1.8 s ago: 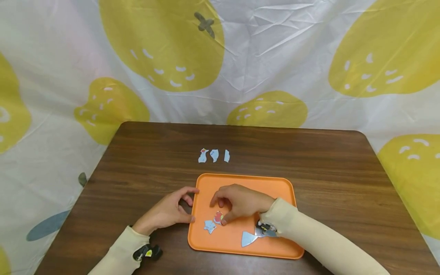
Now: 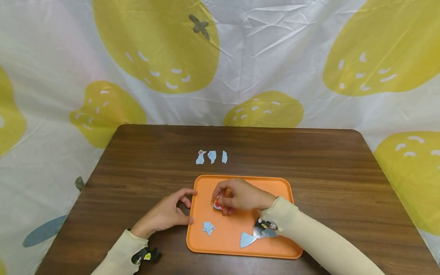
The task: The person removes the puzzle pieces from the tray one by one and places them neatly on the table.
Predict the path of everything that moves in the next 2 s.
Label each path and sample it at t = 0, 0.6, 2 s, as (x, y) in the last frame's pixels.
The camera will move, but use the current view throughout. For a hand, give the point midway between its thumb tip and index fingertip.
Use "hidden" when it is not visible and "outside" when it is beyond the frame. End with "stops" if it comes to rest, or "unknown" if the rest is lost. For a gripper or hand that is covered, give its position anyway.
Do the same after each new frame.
red puzzle piece: (219, 204) (221, 189) (232, 157)
right hand: (219, 198) (222, 185) (234, 156)

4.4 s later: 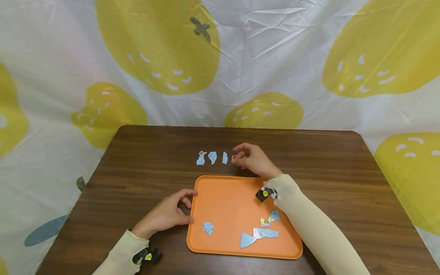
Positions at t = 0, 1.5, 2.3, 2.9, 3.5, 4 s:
right hand: (234, 155) (215, 198) (210, 217) (212, 221) (212, 225) (214, 225)

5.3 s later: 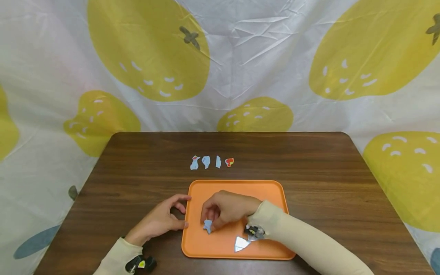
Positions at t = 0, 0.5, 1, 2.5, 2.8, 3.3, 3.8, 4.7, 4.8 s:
blue star-shaped puzzle piece: (208, 225) (207, 214) (213, 197) (239, 156) (241, 156) (241, 160) stops
right hand: (211, 222) (211, 211) (216, 193) (241, 155) (244, 154) (244, 157) (242, 158) (245, 154) (244, 154)

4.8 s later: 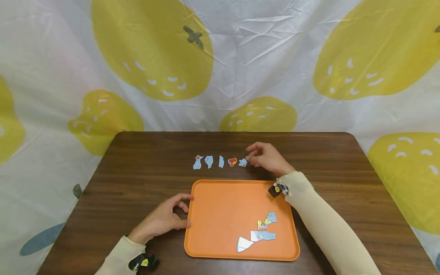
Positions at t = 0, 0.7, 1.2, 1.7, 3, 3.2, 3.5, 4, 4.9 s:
yellow and blue puzzle piece: (267, 221) (267, 221) (267, 221) (267, 221) (267, 221) (267, 221) (267, 221) (268, 220) (269, 208)
right hand: (247, 154) (250, 160) (256, 171) (261, 183) (269, 212) (269, 213) (269, 215) (270, 213) (269, 202)

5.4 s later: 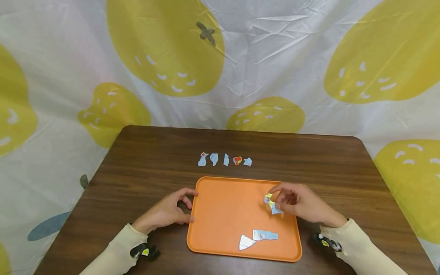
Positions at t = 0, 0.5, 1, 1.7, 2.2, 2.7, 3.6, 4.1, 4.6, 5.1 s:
yellow and blue puzzle piece: (272, 204) (270, 189) (269, 177) (266, 163) (265, 161) (261, 160) stops
right hand: (272, 197) (272, 184) (271, 173) (269, 160) (266, 157) (263, 157) (265, 157) (267, 157) (269, 159) (269, 170)

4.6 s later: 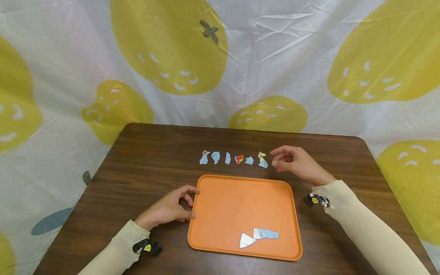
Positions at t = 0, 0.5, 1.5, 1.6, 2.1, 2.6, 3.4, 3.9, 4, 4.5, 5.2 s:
long light blue puzzle piece: (266, 234) (266, 234) (266, 234) (266, 234) (266, 234) (266, 233) (266, 232) (265, 223) (266, 221) (267, 211) (270, 197)
right hand: (271, 159) (271, 169) (266, 202) (265, 208) (265, 222) (267, 230) (268, 226) (266, 217) (266, 215) (268, 203) (269, 191)

